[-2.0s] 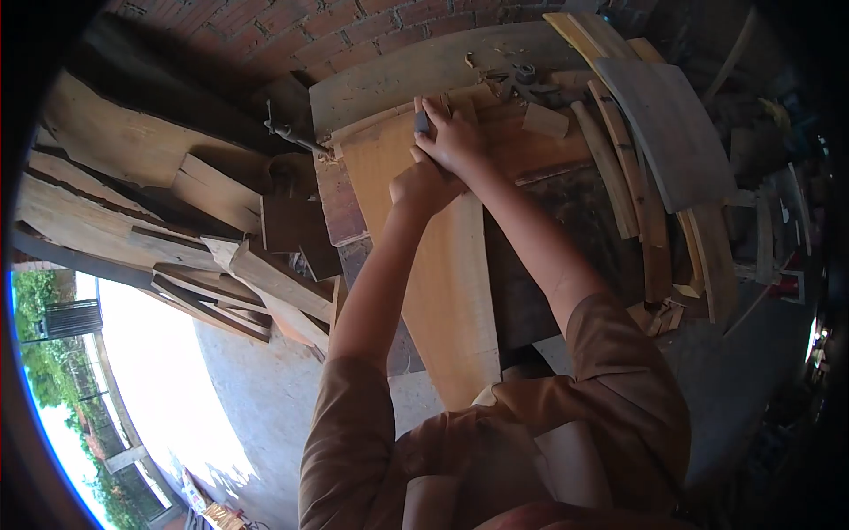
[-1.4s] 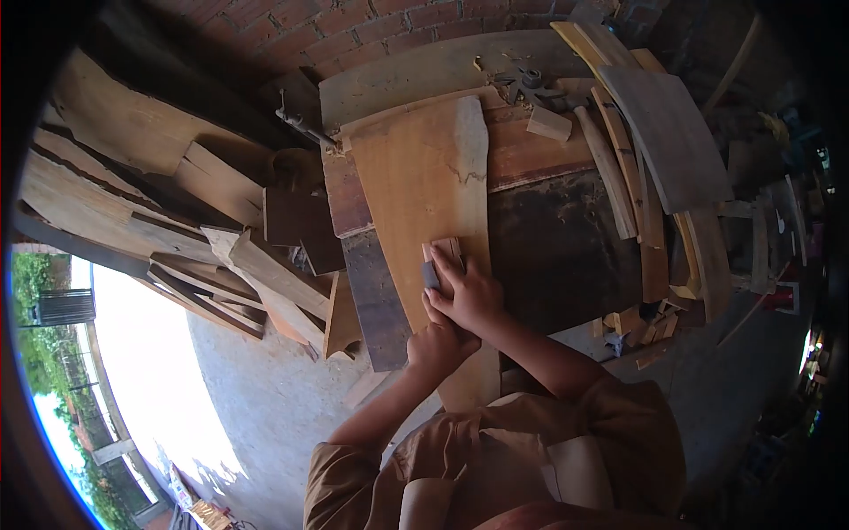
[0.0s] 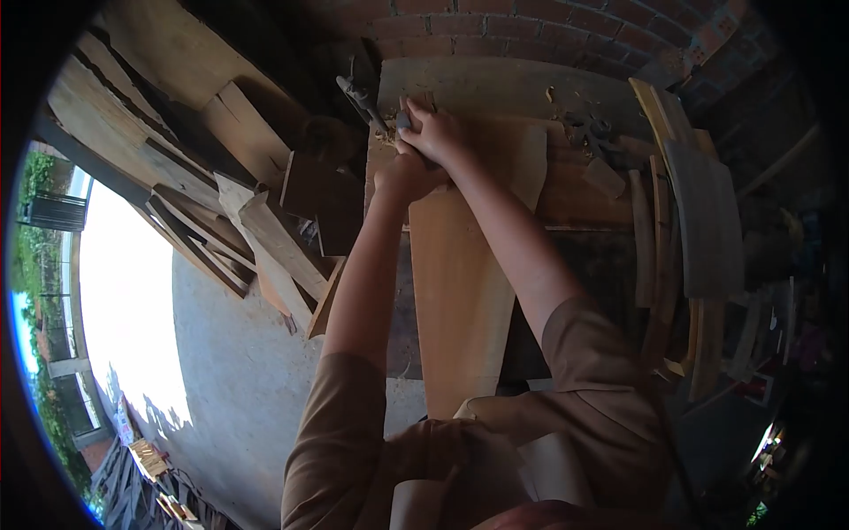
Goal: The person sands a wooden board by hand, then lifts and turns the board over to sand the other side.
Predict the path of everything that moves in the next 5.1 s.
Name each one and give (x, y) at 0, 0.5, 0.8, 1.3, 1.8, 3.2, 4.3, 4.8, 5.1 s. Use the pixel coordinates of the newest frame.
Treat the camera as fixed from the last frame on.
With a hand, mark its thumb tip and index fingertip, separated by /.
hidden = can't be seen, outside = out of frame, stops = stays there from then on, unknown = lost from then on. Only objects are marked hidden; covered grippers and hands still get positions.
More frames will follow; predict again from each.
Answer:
wooden hand plane (sanding block): (415, 130) (434, 336) (442, 363) (451, 128) (461, 392) (465, 360) (486, 366) (532, 123) (518, 259)
left hand: (455, 177)/(392, 144) (468, 395)/(410, 351) (465, 413)/(417, 371) (479, 187)/(420, 139) (458, 434)/(430, 400) (489, 419)/(442, 366) (489, 422)/(464, 370) (554, 176)/(504, 122) (533, 333)/(486, 268)
right hand: (399, 134)/(409, 99) (424, 352)/(432, 312) (431, 377)/(441, 340) (433, 134)/(445, 103) (449, 411)/(463, 381) (452, 371)/(470, 336) (470, 378)/(492, 345) (520, 125)/(533, 97) (503, 269)/(524, 232)

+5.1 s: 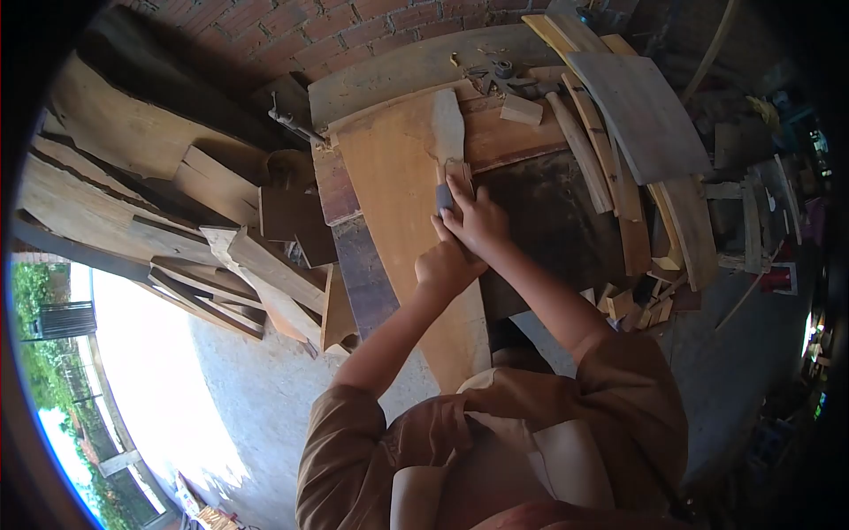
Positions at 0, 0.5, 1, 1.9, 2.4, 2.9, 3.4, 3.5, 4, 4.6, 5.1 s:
wooden hand plane (sanding block): (454, 201) (439, 194) (423, 137) (387, 122) (440, 336) (369, 200) (370, 211) (397, 273) (365, 193) (399, 281) (387, 214)
left hand: (492, 263)/(430, 220) (478, 256)/(417, 212) (460, 185)/(400, 152) (429, 161)/(370, 138) (475, 383)/(414, 351) (428, 242)/(361, 222) (425, 252)/(358, 234) (453, 320)/(384, 295) (413, 239)/(351, 215) (453, 328)/(385, 301) (441, 266)/(374, 233)
right hand: (444, 215)/(450, 177) (430, 207)/(436, 170) (413, 147)/(421, 116) (379, 133)/(383, 104) (433, 353)/(430, 320) (371, 214)/(361, 182) (368, 225)/(360, 191) (397, 290)/(386, 253) (360, 206)/(357, 174) (397, 296)/(386, 260) (383, 229)/(378, 193)

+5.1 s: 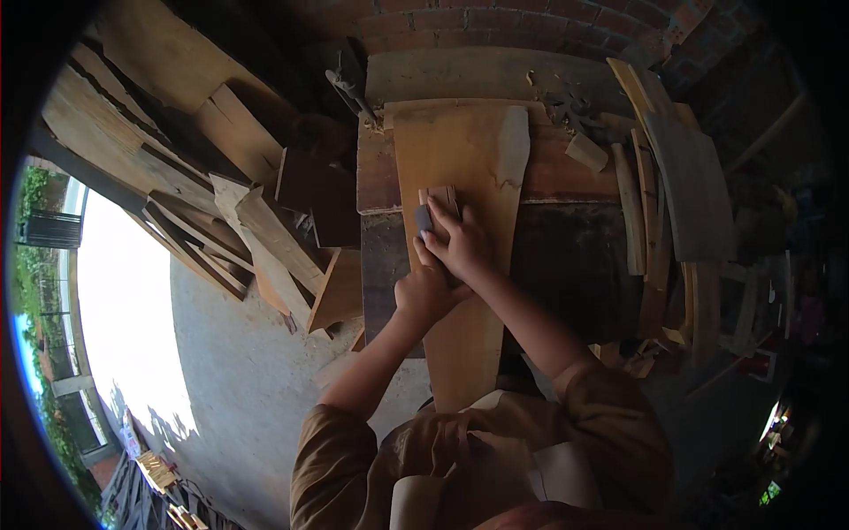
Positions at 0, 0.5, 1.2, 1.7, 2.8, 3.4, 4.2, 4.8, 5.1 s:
wooden hand plane (sanding block): (434, 223) (450, 171) (502, 183) (525, 266) (542, 303) (611, 120) (534, 379) (553, 94) (504, 318)
left hand: (476, 292)/(413, 238) (465, 228)/(407, 184) (494, 258)/(437, 196) (501, 294)/(455, 247) (515, 339)/(466, 285) (535, 176)/(490, 129) (486, 398)/(453, 344) (514, 155)/(468, 116) (488, 340)/(438, 284)
right hand: (426, 237)/(431, 197) (424, 177)/(431, 142) (455, 195)/(468, 159) (470, 244)/(483, 206) (484, 288)/(501, 249) (509, 121)/(523, 95) (470, 356)/(487, 321) (476, 106)/(495, 79) (452, 285)/(469, 245)

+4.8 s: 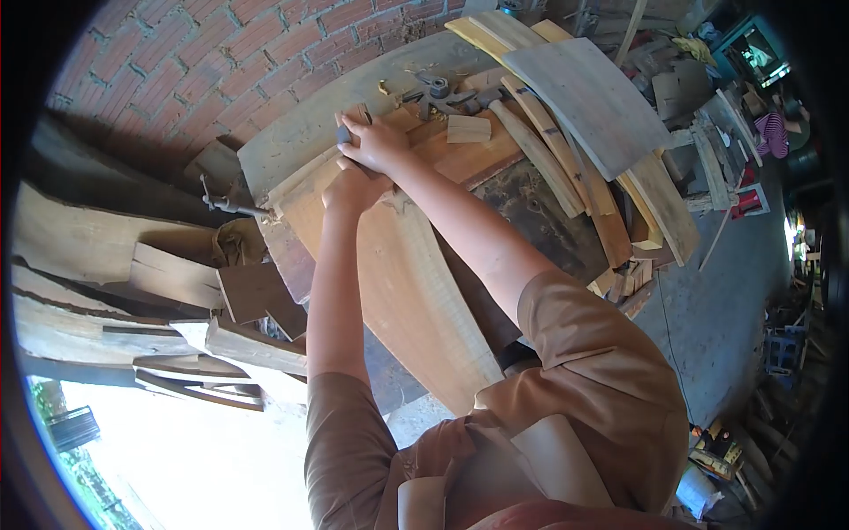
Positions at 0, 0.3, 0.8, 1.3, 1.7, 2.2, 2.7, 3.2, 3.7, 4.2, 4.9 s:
wide tapered wooden board: (387, 272) (387, 272) (387, 272) (387, 272) (387, 272) (397, 284) (402, 319) (445, 311) (463, 317) (454, 304) (465, 305)
wooden hand plane (sanding block): (354, 138) (423, 373) (476, 495) (490, 469) (557, 403) (587, 312) (641, 477) stops
left hand: (395, 179)/(339, 165) (463, 356)/(392, 332) (482, 414)/(419, 397) (487, 420)/(422, 397) (425, 409)/(416, 404) (424, 414)/(439, 394) (385, 492)/(424, 440) (418, 516)/(475, 445) (392, 501)/(456, 429) (365, 393)/(421, 359) (365, 347)/(394, 311)
right hand: (338, 155)/(343, 117) (403, 329)/(396, 287) (434, 404)/(425, 370) (437, 404)/(426, 364) (499, 331)/(497, 285) (555, 264)/(565, 223) (469, 295)/(433, 298) (517, 238)/(458, 303) (521, 226)/(466, 294) (520, 235)/(473, 286) (549, 251)/(502, 257)

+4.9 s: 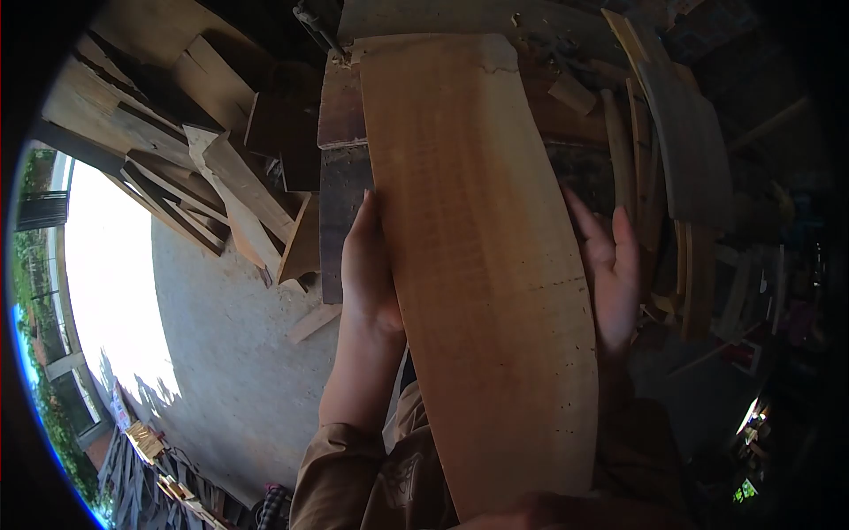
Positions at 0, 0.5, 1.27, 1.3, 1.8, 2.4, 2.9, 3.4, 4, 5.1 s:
wide tapered wooden board: (480, 238) (480, 235) (526, 182) (524, 182) (492, 223) (458, 223) (435, 245) (498, 207) (490, 117) (493, 166)
left hand: (372, 197)/(428, 176) (376, 193)/(431, 173) (437, 230)/(479, 207) (423, 225)/(475, 203) (299, 266)/(371, 204) (309, 243)/(348, 193) (318, 198)/(325, 174) (331, 90)/(354, 76) (359, 81)/(383, 72) (379, 79)/(417, 64)
right hand: (619, 211)/(567, 192) (615, 210)/(554, 186) (604, 279)/(590, 237) (610, 286)/(597, 241) (632, 372)/(618, 305) (567, 290)/(566, 257) (509, 263)/(513, 255) (547, 181)/(516, 193) (600, 148)/(581, 142) (600, 143)/(571, 138)

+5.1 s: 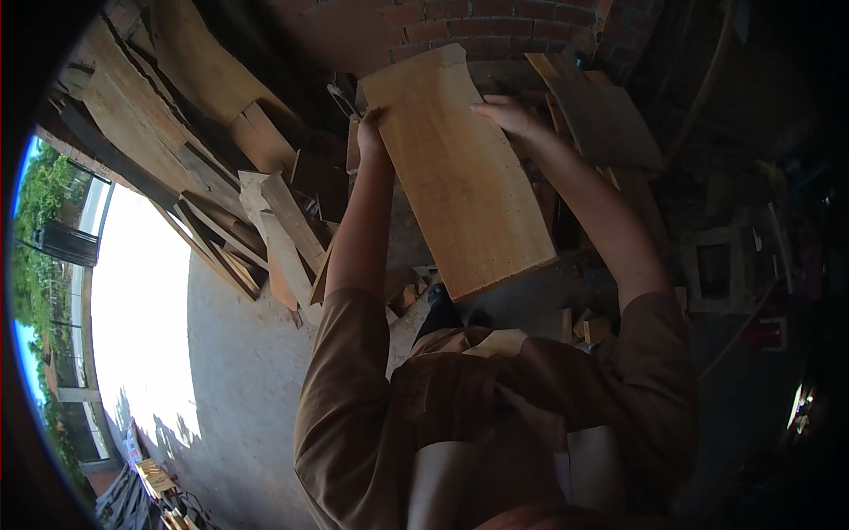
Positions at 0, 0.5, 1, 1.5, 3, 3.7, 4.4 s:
wide tapered wooden board: (448, 156) (456, 136) (457, 130) (455, 132) (467, 155) (448, 140) (401, 151)
left hand: (379, 107)/(395, 101) (383, 97)/(398, 94) (384, 94)/(399, 91) (386, 96)/(392, 95) (394, 108)/(394, 89) (359, 136)/(377, 126) (350, 142)/(354, 139)
right hand: (469, 105)/(462, 112) (475, 96)/(464, 100) (475, 91)/(463, 99) (475, 92)/(466, 98) (494, 127)/(487, 119) (512, 140)/(506, 140) (443, 223)/(446, 169)

